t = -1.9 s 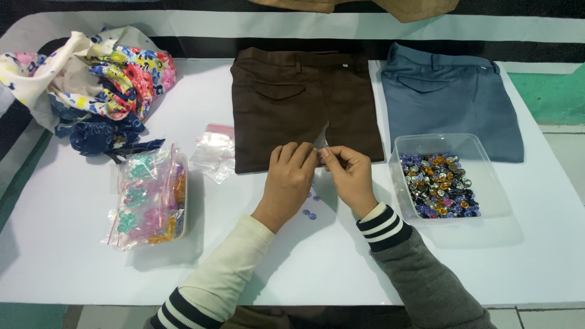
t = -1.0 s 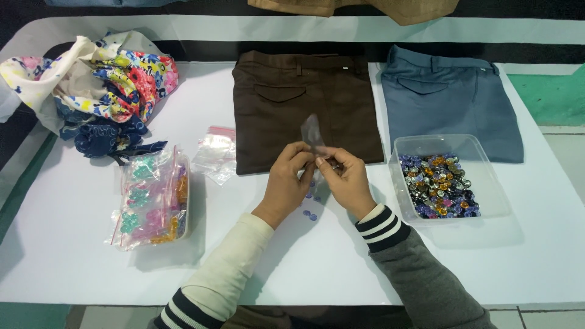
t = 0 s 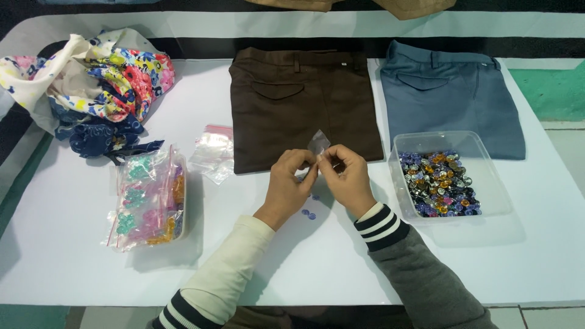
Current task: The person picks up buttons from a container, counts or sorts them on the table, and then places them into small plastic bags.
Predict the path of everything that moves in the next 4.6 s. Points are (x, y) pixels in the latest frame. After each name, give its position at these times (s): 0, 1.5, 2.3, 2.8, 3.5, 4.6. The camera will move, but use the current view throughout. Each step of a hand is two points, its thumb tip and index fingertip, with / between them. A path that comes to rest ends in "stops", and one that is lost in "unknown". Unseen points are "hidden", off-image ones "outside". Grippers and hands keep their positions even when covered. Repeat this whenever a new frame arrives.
small clear zip bag: (319, 144) (324, 160) (312, 165) (300, 159) (285, 154) (300, 164)
purple button: (310, 182) (310, 182) (310, 182) (310, 182) (299, 181) (310, 158)
left hand: (317, 168)/(317, 166) (328, 180)/(333, 137) (323, 176)/(322, 149) (313, 170)/(314, 147) (295, 166)/(291, 143) (312, 176)/(307, 151)
right hand: (321, 158)/(319, 163) (327, 152)/(328, 150) (326, 160)/(330, 157) (330, 172)/(307, 162) (309, 187)/(298, 180) (313, 160)/(308, 152)

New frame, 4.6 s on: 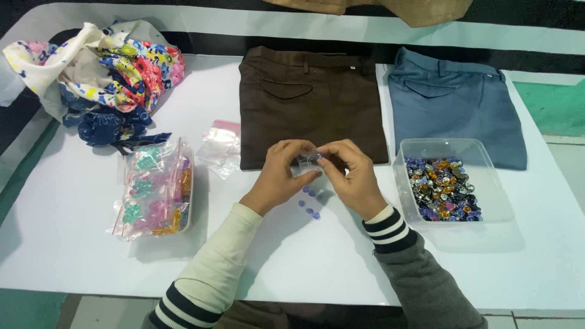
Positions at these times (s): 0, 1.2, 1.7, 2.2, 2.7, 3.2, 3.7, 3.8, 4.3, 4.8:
small clear zip bag: (306, 162) (291, 146) (315, 164) (313, 165) (283, 148) (290, 157) (297, 159) (295, 160) (294, 158) (310, 171)
purple button: (312, 193) (313, 192) (333, 149) hidden hidden hidden hidden hidden hidden hidden
purple button: (305, 189) (305, 189) (305, 189) (305, 189) (305, 189) (301, 193) (309, 183) (310, 181) (318, 170) hidden
purple button: (302, 203) (302, 203) (302, 203) (302, 203) (302, 203) (302, 203) (309, 189) (311, 186) (318, 172) hidden
left hand: (318, 174)/(314, 150) (305, 158)/(294, 132) (320, 173)/(318, 149) (326, 173)/(319, 149) (304, 152)/(293, 133) (311, 162)/(299, 150) (322, 176)/(304, 152) (320, 177)/(305, 153) (316, 168)/(301, 158) (325, 179)/(313, 165)
right hand: (321, 159)/(316, 150) (316, 196)/(312, 192) (334, 152)/(333, 146) (333, 155)/(331, 146) (308, 195)/(301, 185) (300, 194)/(301, 195) (303, 202)/(300, 202) (305, 200)/(300, 200) (322, 178)/(319, 173) (314, 164)/(314, 157)

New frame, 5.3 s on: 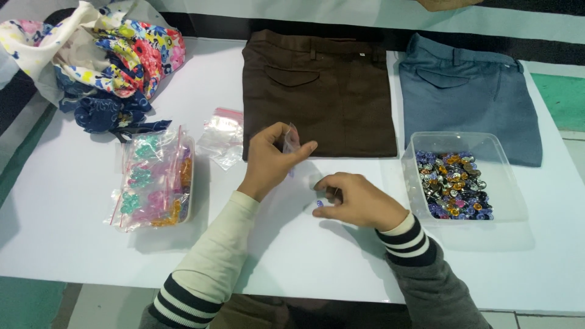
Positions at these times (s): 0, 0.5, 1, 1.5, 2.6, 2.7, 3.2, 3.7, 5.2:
small clear zip bag: (291, 142) (303, 153) (319, 164) (318, 172) (320, 162) (323, 164) (317, 161) (310, 168) (315, 177)
purple button: (319, 202) (327, 187) (326, 158) hidden hidden hidden hidden hidden hidden
purple button: (321, 207) (328, 189) (329, 159) hidden hidden hidden hidden hidden hidden
left hand: (317, 147)/(298, 145) (321, 161)/(307, 149) (336, 174)/(320, 163) (339, 183)/(329, 173) (308, 154)/(306, 150) (308, 155)/(309, 150) (299, 159)/(295, 142) (300, 168)/(298, 158) (308, 185)/(303, 165)
right hand: (317, 210)/(318, 190) (328, 195)/(323, 187) (325, 166)/(328, 154) (335, 173)/(320, 164) (328, 178)/(325, 166) (331, 177)/(328, 160) (326, 174)/(331, 148) (308, 201)/(317, 163) (326, 179)/(323, 176)

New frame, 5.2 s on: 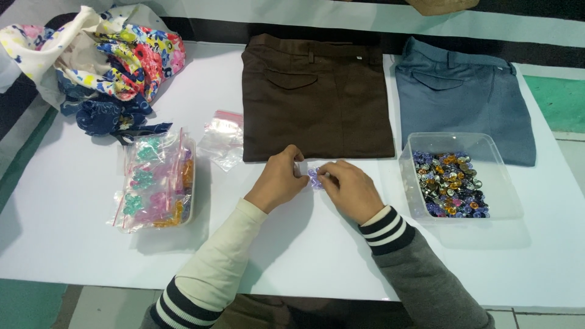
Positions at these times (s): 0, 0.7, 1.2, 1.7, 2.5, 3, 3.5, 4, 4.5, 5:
small clear zip bag: (312, 176) (319, 170) (323, 171) (276, 199) (160, 203) (158, 205) (152, 207) (168, 207) stops
zip bag of pink buttons: (157, 203) (157, 203) (157, 203) (157, 203) (157, 203) (157, 203) (157, 203) (157, 203) (150, 206) (137, 202)
left hand: (305, 184)/(300, 165) (311, 161)/(315, 153) (312, 163)/(314, 148) (263, 194)/(262, 175) (123, 210)/(124, 198) (126, 211)/(130, 184) (116, 212)/(114, 180) (143, 229)/(136, 212) (132, 230)/(120, 227) (113, 244)/(67, 227)
right hand: (323, 178)/(320, 175) (320, 179)/(317, 174) (314, 188)/(311, 183) (267, 214)/(262, 214) (169, 219)/(165, 195) (154, 234)/(144, 209) (155, 236)/(142, 201) (171, 226)/(173, 196) (151, 246)/(157, 219) (140, 207)/(130, 207)

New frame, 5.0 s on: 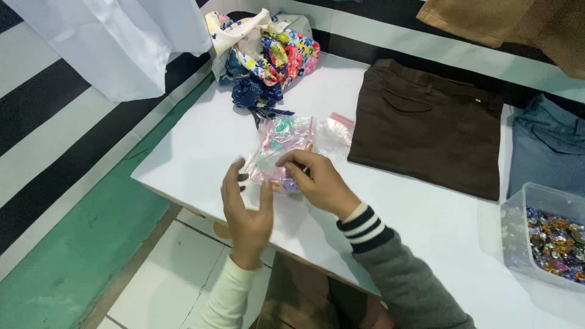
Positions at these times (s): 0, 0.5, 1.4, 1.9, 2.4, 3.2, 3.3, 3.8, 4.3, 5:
left hand: (267, 183)/(243, 160) (260, 174)/(259, 153) (366, 249)/(371, 229) (525, 232)/(534, 215) (527, 201)/(538, 199) (542, 201)/(549, 201) (539, 200)/(545, 199) (521, 212)/(519, 209) (522, 204)/(523, 203) (535, 201)/(537, 202)
right hand: (286, 165)/(276, 163) (278, 191)/(275, 170) (380, 241)/(388, 216) (581, 251)/(580, 230) (547, 232)/(545, 223) outside/(577, 212) outside/(575, 216) (573, 225)/(563, 228) (568, 230)/(560, 222) (558, 232)/(550, 229)

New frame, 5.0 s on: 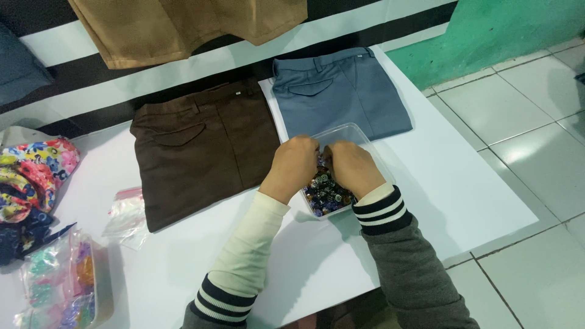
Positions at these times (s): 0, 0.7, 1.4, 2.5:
purple button: hidden (242, 191) (221, 224) (224, 221)
purple button: hidden (262, 193) (229, 220) (232, 216)
left hand: (308, 156)/(312, 155) (245, 197)/(244, 193) (220, 233)/(219, 219) (322, 185)/(325, 185)
right hand: (340, 165)/(335, 166) (253, 200)/(255, 193) (225, 227)/(224, 215) (353, 139)/(355, 141)

